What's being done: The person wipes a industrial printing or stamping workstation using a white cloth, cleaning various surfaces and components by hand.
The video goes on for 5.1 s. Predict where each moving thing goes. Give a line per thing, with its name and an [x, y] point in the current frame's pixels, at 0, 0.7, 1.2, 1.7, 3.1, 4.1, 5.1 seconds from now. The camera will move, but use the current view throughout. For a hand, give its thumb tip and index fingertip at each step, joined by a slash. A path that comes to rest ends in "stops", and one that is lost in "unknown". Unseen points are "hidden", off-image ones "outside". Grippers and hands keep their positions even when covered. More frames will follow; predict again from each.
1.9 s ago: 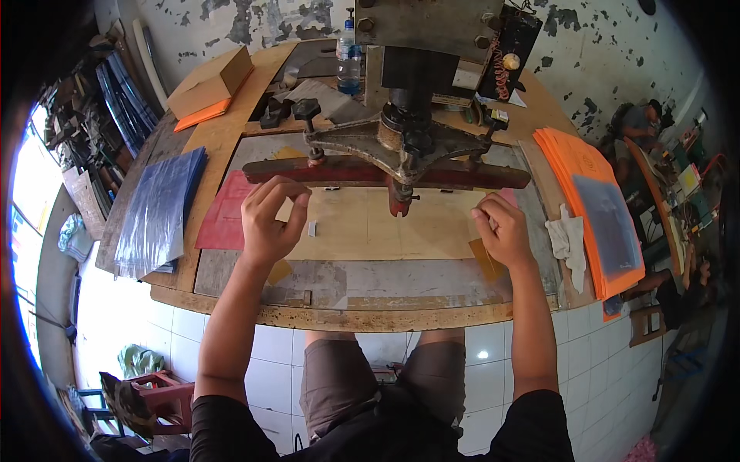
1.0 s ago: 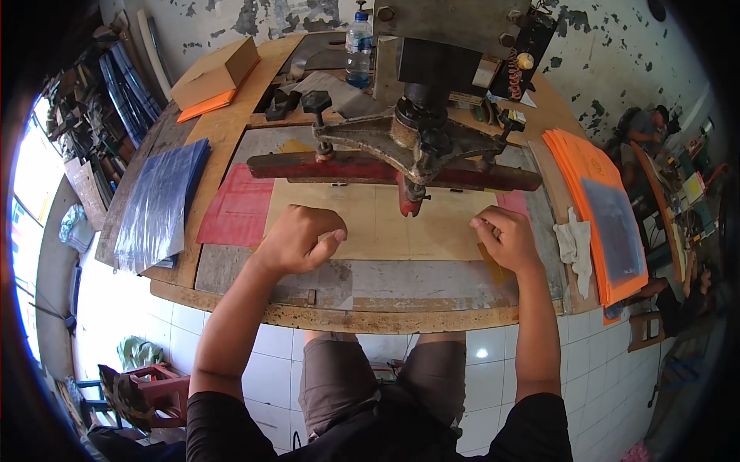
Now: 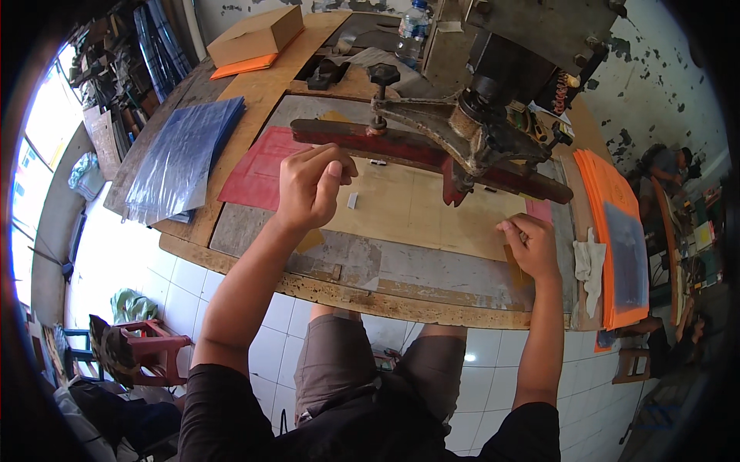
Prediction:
left hand: [338, 160]/[344, 174] [382, 235]/[395, 227] [383, 235]/[391, 227] [382, 234]/[390, 225] [383, 234]/[392, 221] [383, 234]/[396, 217] [388, 215]/[388, 211]

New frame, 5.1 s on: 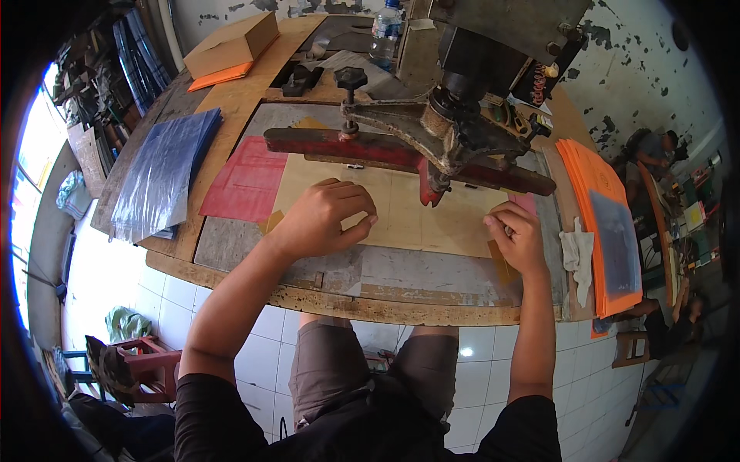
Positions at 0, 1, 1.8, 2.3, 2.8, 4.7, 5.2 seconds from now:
left hand: [367, 220]/[367, 215] [368, 223]/[369, 219] [366, 223]/[369, 218] [366, 222]/[367, 219] [358, 205]/[358, 204] [310, 442]/[330, 408] [315, 233]/[317, 217]
right hand: [486, 219]/[491, 223] [470, 238]/[466, 220] [476, 239]/[472, 222] [480, 237]/[474, 220] [479, 211]/[482, 212] [485, 205]/[486, 206] [480, 205]/[482, 206]

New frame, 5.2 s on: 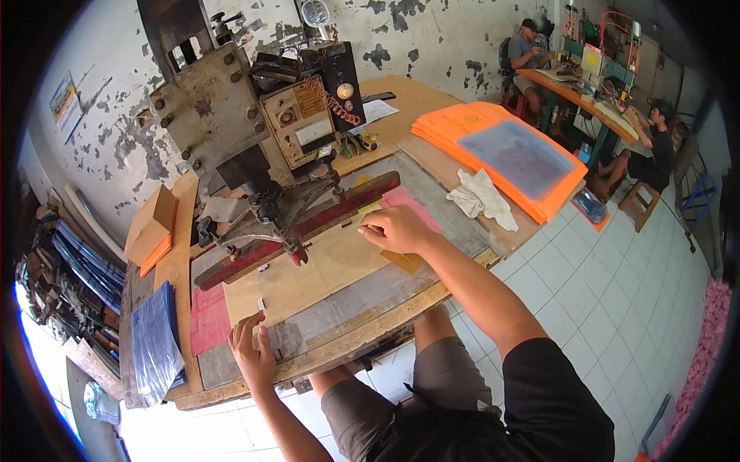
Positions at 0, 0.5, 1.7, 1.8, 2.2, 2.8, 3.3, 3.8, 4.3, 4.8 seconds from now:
left hand: [262, 326]/[259, 316] [264, 327]/[262, 317] [276, 320]/[272, 313] [276, 320]/[271, 315] [275, 324]/[270, 319] [277, 327]/[271, 321] [288, 333]/[280, 322] [292, 334]/[285, 326] stops
right hand: [362, 231]/[367, 230] [386, 237]/[388, 231] [410, 264]/[410, 244] [410, 263]/[410, 244] [411, 267]/[412, 249] [414, 272]/[414, 252] stops

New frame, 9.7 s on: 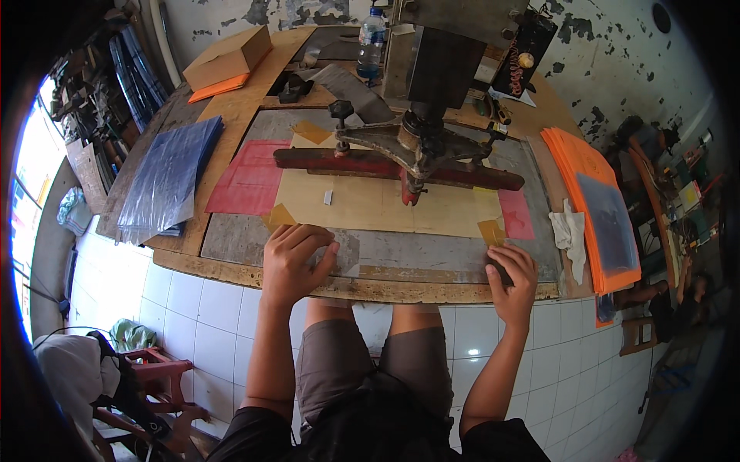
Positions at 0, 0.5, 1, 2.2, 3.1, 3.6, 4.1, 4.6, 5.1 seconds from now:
left hand: [332, 244]/[327, 246] [337, 246]/[332, 243] [339, 245]/[332, 243] [341, 248]/[337, 231] [341, 253]/[342, 232] stops
right hand: [488, 267]/[491, 253] [473, 281]/[486, 255] [445, 305]/[437, 289] [460, 295]/[447, 280] [459, 342]/[461, 316] [460, 238]/[472, 220] stops

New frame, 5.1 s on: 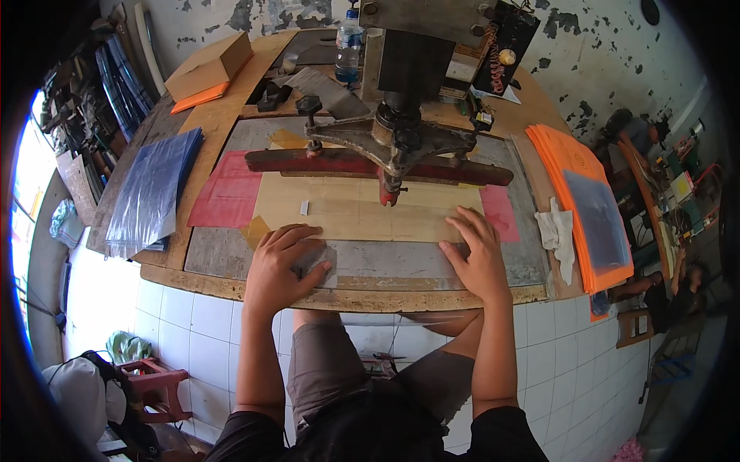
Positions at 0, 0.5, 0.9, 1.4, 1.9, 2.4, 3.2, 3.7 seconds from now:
white cloth: [556, 233] [556, 233] [556, 233] [556, 233] [553, 219] [480, 219] [384, 260] [398, 266]
left hand: [321, 266]/[319, 246] [323, 266]/[320, 246] [322, 265]/[320, 246] [346, 307]/[341, 273] [388, 329]/[378, 288] [390, 322]/[395, 297] [388, 324]/[393, 302] [390, 327]/[395, 306]
right hand: [442, 245]/[451, 220] [445, 245]/[452, 222] [445, 244]/[453, 219] [515, 227]/[530, 211] [555, 230]/[564, 211] [476, 243]/[473, 219] [410, 289]/[389, 267] [424, 290]/[408, 266]

